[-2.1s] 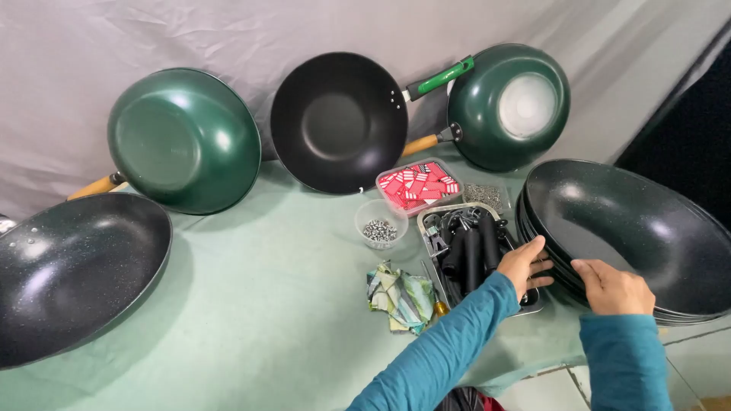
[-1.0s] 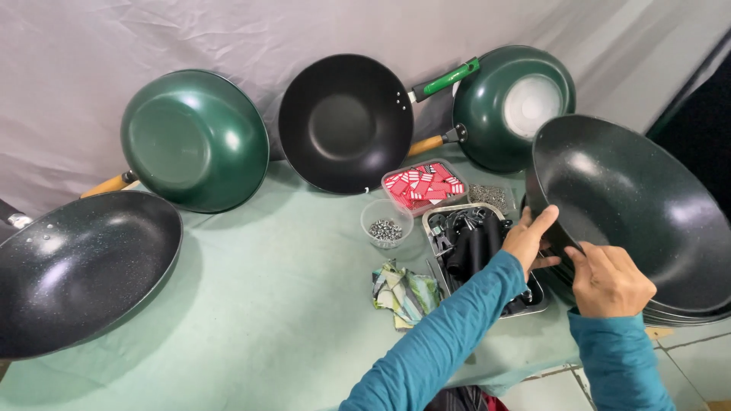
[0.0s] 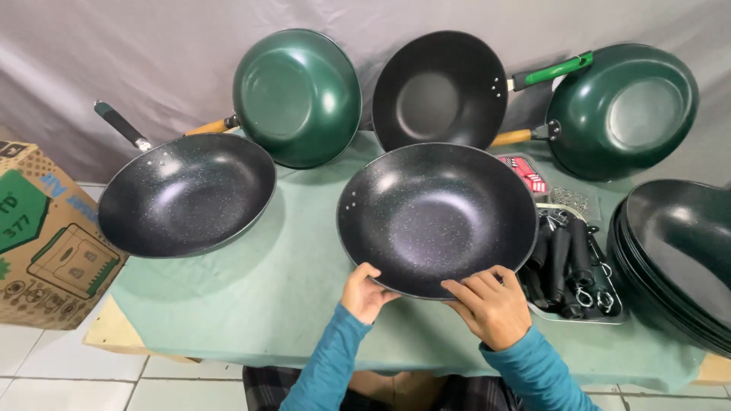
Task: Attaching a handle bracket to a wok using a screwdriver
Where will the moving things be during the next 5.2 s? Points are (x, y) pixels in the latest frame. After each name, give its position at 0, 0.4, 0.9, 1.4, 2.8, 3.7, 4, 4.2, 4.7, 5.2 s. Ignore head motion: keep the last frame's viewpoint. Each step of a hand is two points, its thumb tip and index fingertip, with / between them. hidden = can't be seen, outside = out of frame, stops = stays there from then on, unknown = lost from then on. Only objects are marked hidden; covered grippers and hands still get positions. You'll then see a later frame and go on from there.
green handleless wok with dark interior: (436, 220) (410, 235) (405, 242) (360, 228) (409, 246) (387, 242) (405, 226) (418, 215) (416, 222) (401, 225)
left hand: (379, 273)/(384, 266) (352, 290)/(355, 279) (339, 288)/(344, 279) (278, 247)/(299, 232) (324, 273)/(343, 261) (295, 242)/(309, 241) (324, 252)/(336, 247) (352, 258)/(363, 262) (350, 250)/(371, 244) (331, 239)/(346, 233)
right hand: (443, 296)/(446, 282) (500, 258)/(521, 232) (408, 330)/(410, 303) (365, 313)/(372, 309) (402, 311)/(414, 280) (470, 252)/(466, 245) (466, 258)/(477, 248) (434, 266)/(458, 242) (402, 280)/(400, 264) (419, 288)/(417, 285)

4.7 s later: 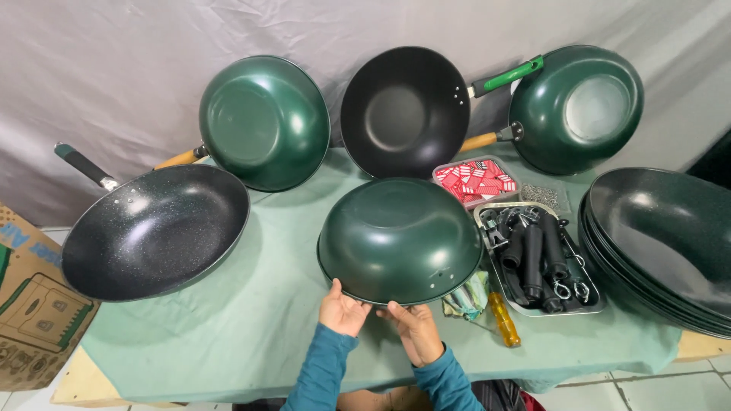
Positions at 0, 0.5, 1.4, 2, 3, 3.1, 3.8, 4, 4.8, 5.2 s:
green handleless wok with dark interior: (399, 241) (385, 245) (374, 221) (367, 224) (365, 232) (366, 234) (395, 233) (394, 238) (395, 250) (396, 255)
crumpled green patterned cloth: (468, 297) (468, 297) (468, 297) (463, 284) (440, 280) (440, 282) (446, 298) (446, 300) (476, 284) (474, 298)
left hand: (336, 277)/(357, 268) (316, 268)/(331, 260) (334, 252)/(352, 248) (317, 259)/(332, 252) (309, 273)/(323, 266) (311, 273)/(325, 266) (341, 264)/(355, 258) (338, 271)/(351, 266) (342, 293)/(344, 282) (357, 308)/(340, 304)
right hand: (390, 302)/(387, 286) (410, 307)/(408, 305) (374, 284)/(373, 276) (435, 255)/(440, 242) (456, 249)/(459, 245) (455, 253)/(455, 251) (451, 273)/(448, 265) (451, 281)/(447, 271) (464, 302)/(458, 288) (481, 304)/(473, 289)

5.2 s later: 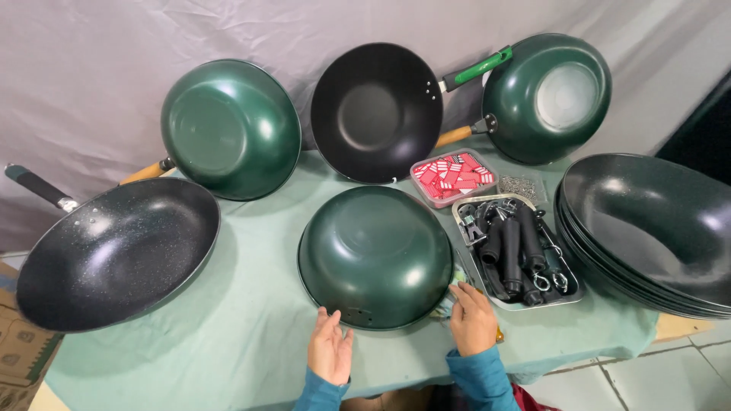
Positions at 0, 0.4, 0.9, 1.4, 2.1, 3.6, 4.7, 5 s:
green handleless wok with dark interior: (376, 257) (376, 257) (376, 257) (376, 257) (376, 257) (367, 253) (366, 241) (367, 238)
metal handle bracket: (473, 231) (473, 231) (473, 231) (459, 222) (393, 300) (462, 283) (452, 263) (429, 277)
left hand: (336, 314)/(321, 310) (371, 301)/(357, 274) (462, 243)/(455, 225) (458, 231)/(452, 214) (377, 286)/(394, 294) (329, 314)/(338, 318) (360, 288)/(378, 290) (362, 284)/(383, 285)
right hand: (462, 300)/(453, 286) (496, 246)/(491, 237) (478, 244)/(477, 238) (465, 223)/(466, 220) (409, 297)/(395, 292) (456, 293)/(453, 287) (461, 255)/(456, 252) (438, 288)/(438, 291)

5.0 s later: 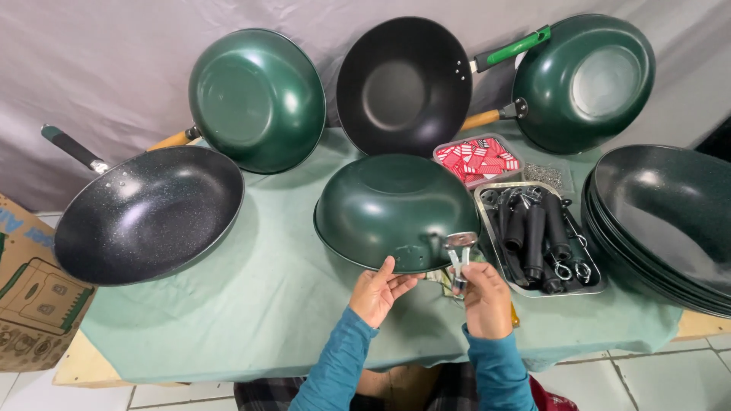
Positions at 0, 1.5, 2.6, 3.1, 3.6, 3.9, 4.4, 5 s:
metal handle bracket: (459, 256) (403, 263) (394, 253) (394, 258) (399, 267) (401, 271) (404, 287) (400, 288)
clear round cup of screws: hidden hidden (431, 264) (433, 284) (454, 278) (439, 282) stops
crumpled green patterned cloth: (445, 281) (460, 265) (456, 270) (475, 266) stops
left hand: (392, 258)/(411, 261) (403, 249)/(400, 245) (390, 242)/(389, 239) (387, 248)/(388, 266) (393, 256)/(396, 266) (395, 261)/(401, 265) (397, 273)/(404, 280) (395, 272)/(403, 277)
right hand: (467, 268)/(467, 271) (438, 269)/(448, 259) (430, 258)/(440, 258) (446, 317)/(450, 311) (466, 314)/(468, 306) (486, 300)/(472, 290) (416, 272)/(412, 257) (411, 272)/(410, 257)

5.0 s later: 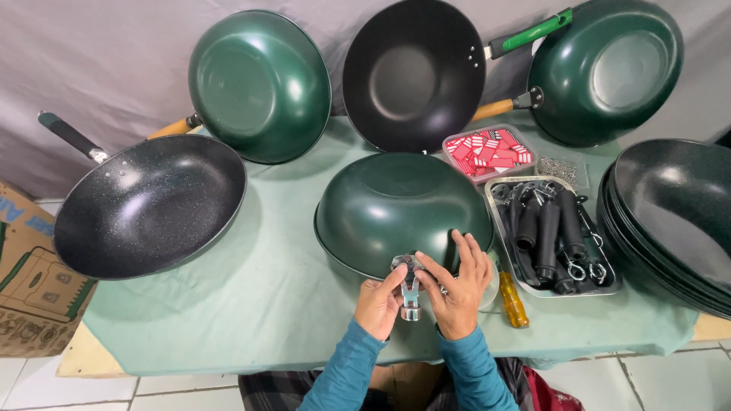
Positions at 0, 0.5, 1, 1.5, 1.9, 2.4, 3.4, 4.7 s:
metal handle bracket: (409, 285) (411, 282) (412, 278) (409, 274) (410, 275) (412, 274) (407, 268) (404, 271)
left hand: (404, 269)/(412, 274) (407, 265)/(414, 272) (414, 265)/(416, 260) (406, 265)/(410, 257) (408, 263)/(412, 256) (407, 262)/(410, 254) (406, 255)/(409, 250) (403, 258)/(404, 251)
right hand: (420, 270)/(420, 254) (423, 267)/(427, 252) (442, 266)/(442, 250) (500, 271)/(480, 269) (455, 266)/(459, 270) (443, 270)/(454, 272) (438, 266)/(441, 268) (403, 246)/(410, 240)

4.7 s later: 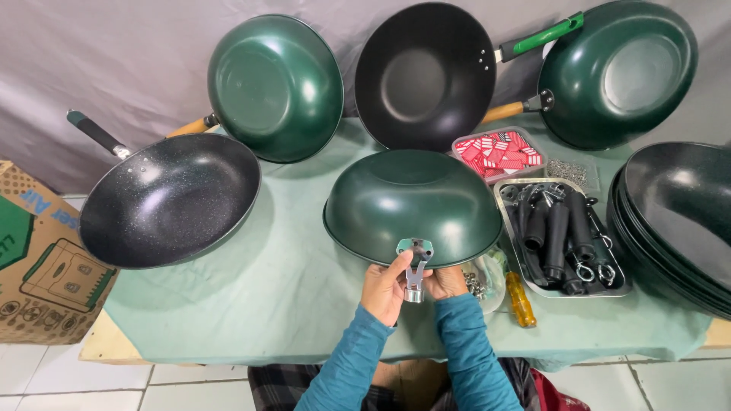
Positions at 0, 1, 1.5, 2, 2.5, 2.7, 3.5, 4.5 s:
left hand: (414, 254)/(415, 248) (417, 249)/(411, 264) (419, 250)/(418, 262) (408, 255)/(419, 256) (410, 257)/(414, 253) (410, 257)/(415, 253) (411, 258)/(413, 252) (418, 260)/(421, 266)
right hand: (413, 243)/(421, 237) (417, 283)/(426, 248) (422, 285)/(433, 248) (494, 288)/(481, 277) (462, 271)/(466, 278) (457, 273)/(465, 281) (448, 276)/(457, 279) (435, 258)/(438, 262)

